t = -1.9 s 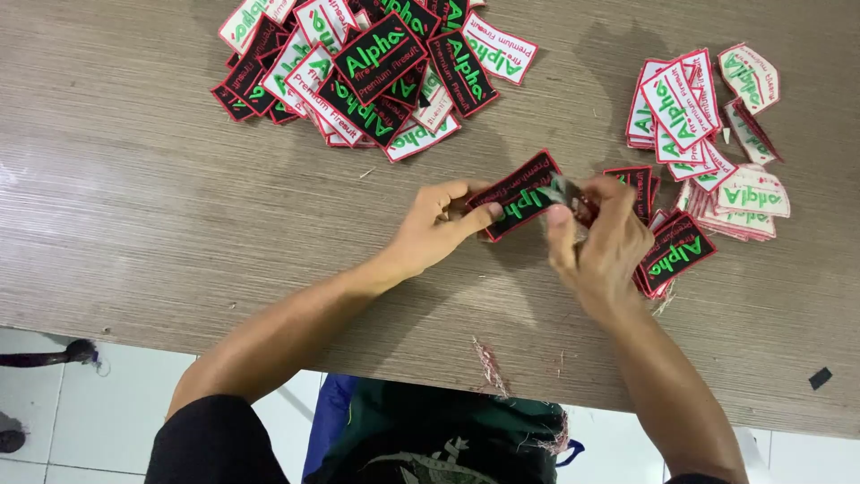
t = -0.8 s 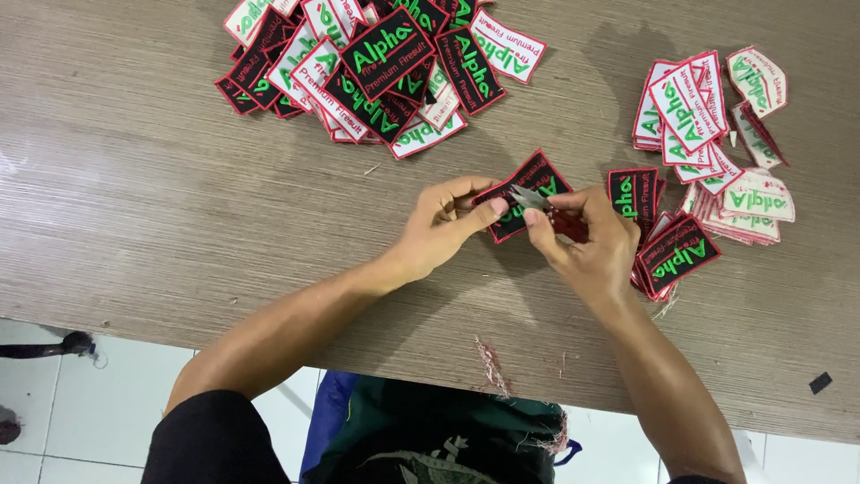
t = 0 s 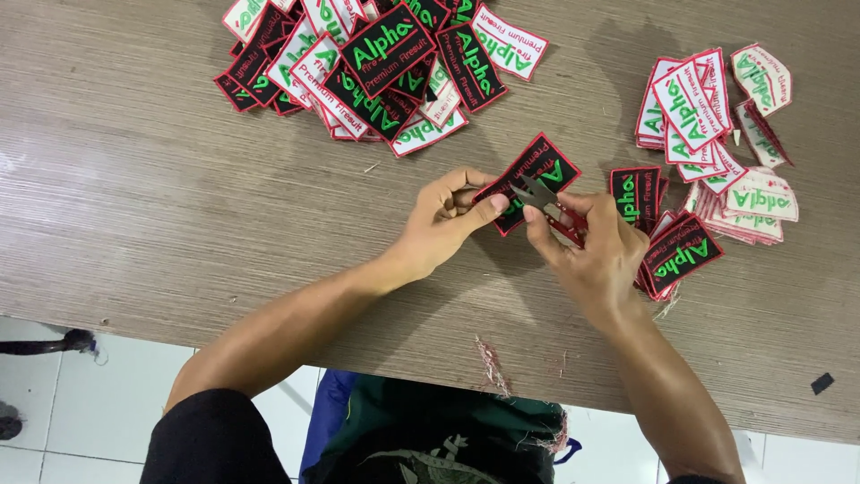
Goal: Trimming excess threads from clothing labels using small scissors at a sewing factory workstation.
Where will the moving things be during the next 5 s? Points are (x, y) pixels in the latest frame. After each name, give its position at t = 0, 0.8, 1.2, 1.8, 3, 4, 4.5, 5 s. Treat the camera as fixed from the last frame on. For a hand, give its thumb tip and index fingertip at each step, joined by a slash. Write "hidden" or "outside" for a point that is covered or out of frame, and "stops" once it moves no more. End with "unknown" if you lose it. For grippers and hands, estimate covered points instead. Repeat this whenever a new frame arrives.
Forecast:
black Alpha label with white backing: (527, 183) (535, 186) (546, 178) (522, 204) (528, 219) (522, 207) (502, 214) (504, 221)
red-handled thread snips: (555, 212) (599, 193) (614, 186) (551, 208) (574, 214) (561, 203) (550, 213) (554, 212)
left hand: (505, 199)/(504, 184) (497, 190)/(500, 169) (480, 163)/(479, 134) (493, 186)/(501, 179) (479, 164)/(485, 169) (500, 193)/(509, 163) (496, 186)/(489, 142) (501, 198)/(493, 158)
right hand: (531, 204)/(567, 200) (561, 177)/(564, 198) (578, 175)/(586, 195) (532, 205)/(558, 191) (548, 199)/(551, 211) (546, 194)/(569, 187) (531, 208)/(557, 197) (523, 210)/(531, 211)

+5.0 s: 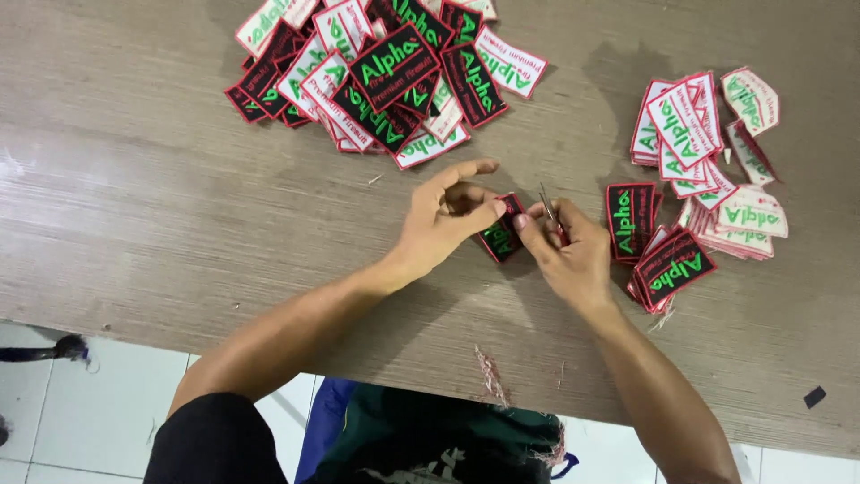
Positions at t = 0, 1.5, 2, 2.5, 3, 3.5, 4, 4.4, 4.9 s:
black Alpha label with white backing: (505, 227) (530, 241) (532, 228) (527, 212) (524, 223) (526, 220) (527, 221) (528, 223) (524, 205)
red-handled thread snips: (554, 219) (567, 222) (578, 214) (557, 213) (554, 216) (558, 221) (557, 223) (552, 226) (559, 221)
left hand: (502, 204)/(495, 165) (515, 221)/(512, 174) (511, 208)/(512, 186) (507, 201)/(509, 177) (506, 210)/(513, 191) (507, 203)/(511, 191) (504, 205)/(510, 191) (503, 208)/(514, 194) (509, 222)/(508, 185)
right hand: (523, 217)/(531, 218) (525, 226)/(547, 212) (559, 195)/(561, 198) (537, 207)/(562, 200) (534, 212)/(563, 203) (538, 220)/(564, 215) (535, 221)/(565, 214) (530, 220)/(559, 218) (536, 216)/(569, 210)

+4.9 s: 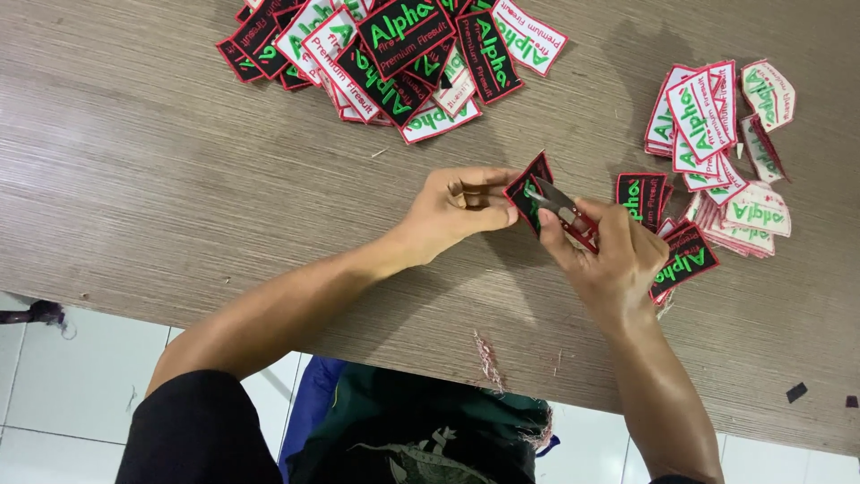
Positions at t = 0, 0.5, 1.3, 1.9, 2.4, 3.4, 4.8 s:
black Alpha label with white backing: (535, 196) (545, 214) (527, 229) (530, 199) (526, 204) (525, 203) (539, 230)
red-handled thread snips: (570, 215) (586, 208) (558, 223) (573, 201) (563, 207) (568, 207) (578, 205)
left hand: (518, 214)/(518, 175) (520, 220)/(522, 189) (526, 218)/(534, 200) (511, 192)/(516, 166) (518, 194)/(518, 171) (519, 186)/(521, 168) (520, 210)/(524, 197)
right hand: (547, 209)/(581, 204) (582, 197)/(594, 194) (547, 215)/(549, 200) (558, 195)/(577, 191) (541, 198)/(565, 197) (550, 200)/(566, 207) (581, 190)/(579, 186)

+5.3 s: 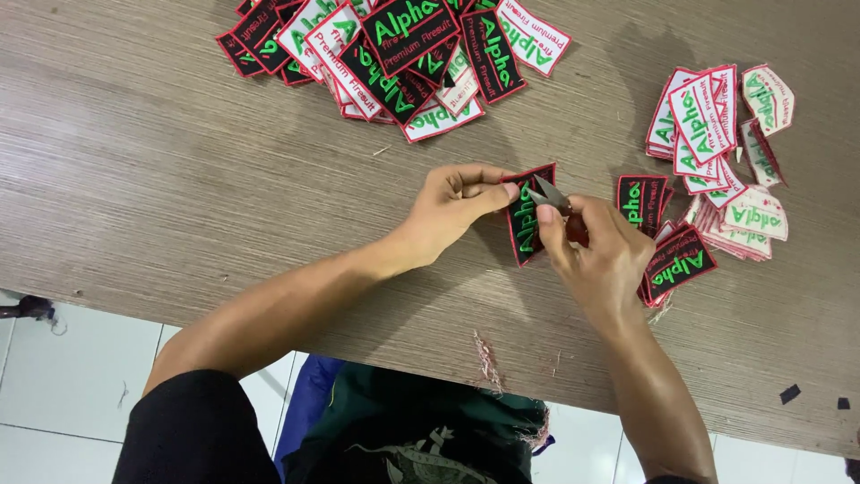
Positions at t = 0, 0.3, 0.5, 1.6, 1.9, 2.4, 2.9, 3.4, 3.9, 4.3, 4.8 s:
black Alpha label with white backing: (531, 212) (529, 216) (530, 217) (529, 219) (531, 213) (533, 201) (533, 203) (532, 207) (529, 211) (519, 209) (524, 180)
red-handled thread snips: (566, 210) (560, 214) (559, 213) (569, 203) (572, 199) (565, 207) (568, 210) (560, 212) (583, 203) (565, 213) (593, 207)
left hand: (518, 190)/(522, 178) (521, 192)/(525, 176) (519, 192)/(524, 176) (519, 189)/(522, 176) (516, 190)/(519, 175) (515, 185)/(517, 169) (511, 184)/(515, 171) (512, 186)/(515, 174) (513, 188)/(515, 173) (515, 178)/(517, 160) (514, 190)/(518, 180)
right hand: (550, 203)/(567, 207) (536, 203)/(565, 207) (538, 203)/(563, 209) (547, 193)/(570, 192) (549, 200)/(578, 183) (541, 202)/(572, 197) (543, 204)/(575, 201) (535, 205)/(563, 202) (549, 195)/(554, 199) (535, 203)/(546, 209) (568, 217)/(583, 179)

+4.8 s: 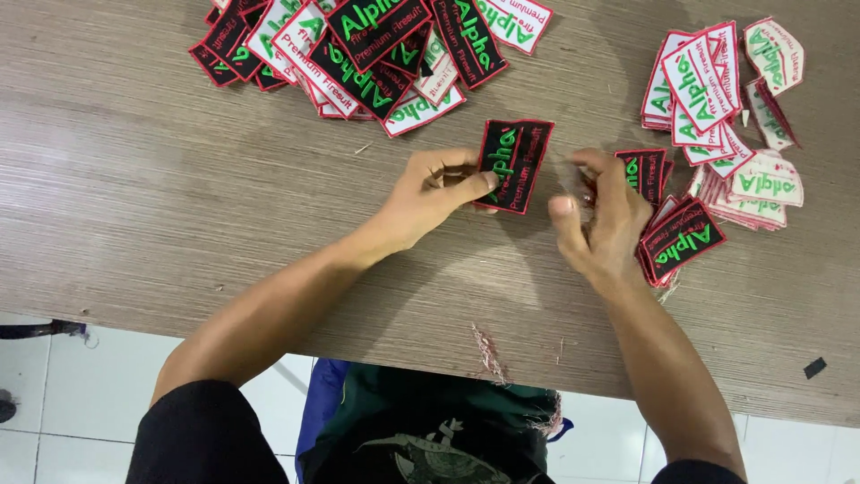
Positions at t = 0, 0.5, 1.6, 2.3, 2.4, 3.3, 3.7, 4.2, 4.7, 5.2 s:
black Alpha label with white backing: (512, 165) (512, 157) (519, 169) (534, 150) (539, 144) (545, 141) (551, 142) (532, 196) (539, 223) (524, 215)
red-handled thread snips: (586, 188) (557, 191) (571, 189) (579, 190) (587, 182) (594, 183) (600, 178) (574, 206) (585, 185) (554, 198)
left hand: (502, 177)/(506, 167) (505, 177)/(500, 138) (504, 180)/(503, 164) (518, 191)/(512, 151) (511, 186)/(518, 158) (515, 186)/(513, 163) (515, 187)/(531, 158) (517, 198)/(514, 167) (515, 193)/(522, 183) (497, 178)/(503, 175)
right hand: (559, 201)/(574, 159) (529, 190)/(560, 177) (542, 189)/(575, 164) (536, 175)/(538, 186) (546, 170)/(546, 178) (556, 165)/(552, 181) (563, 166)/(557, 177) (549, 187)/(545, 191) (559, 169)/(546, 201) (532, 191)/(558, 195)

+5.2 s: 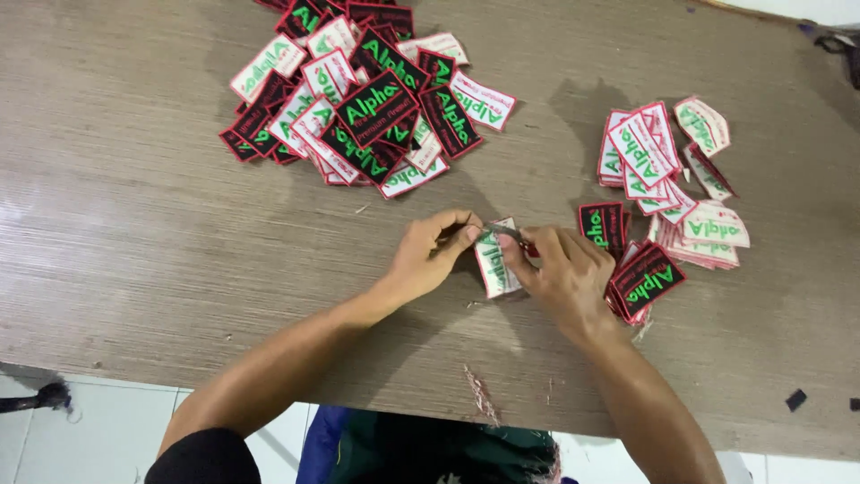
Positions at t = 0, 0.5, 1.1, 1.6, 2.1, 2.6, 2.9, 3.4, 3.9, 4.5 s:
black Alpha label with white backing: (500, 258) (496, 247) (487, 229) (487, 226) (489, 229) (486, 225) (479, 211) (473, 204) stops
red-handled thread snips: (524, 242) (537, 241) (531, 238) (532, 236) (527, 241) (540, 251) (517, 266) (539, 242) (535, 249) (540, 265)
left hand: (475, 227)/(480, 225) (441, 193)/(449, 174) (476, 210)/(483, 203) (488, 238)/(486, 225) (487, 236)/(488, 232) (489, 230)/(484, 229) (482, 215)/(481, 212) (469, 212)/(469, 199) (469, 212)/(467, 192) (468, 208)/(471, 201)
right hand: (504, 236)/(527, 240) (507, 227)/(515, 248) (506, 240)/(520, 224) (509, 237)/(533, 221) (508, 241)/(527, 227) (502, 262)/(525, 227) (502, 257)/(496, 247) (518, 246)/(542, 232) (512, 248)/(533, 241) (498, 266)/(517, 251)

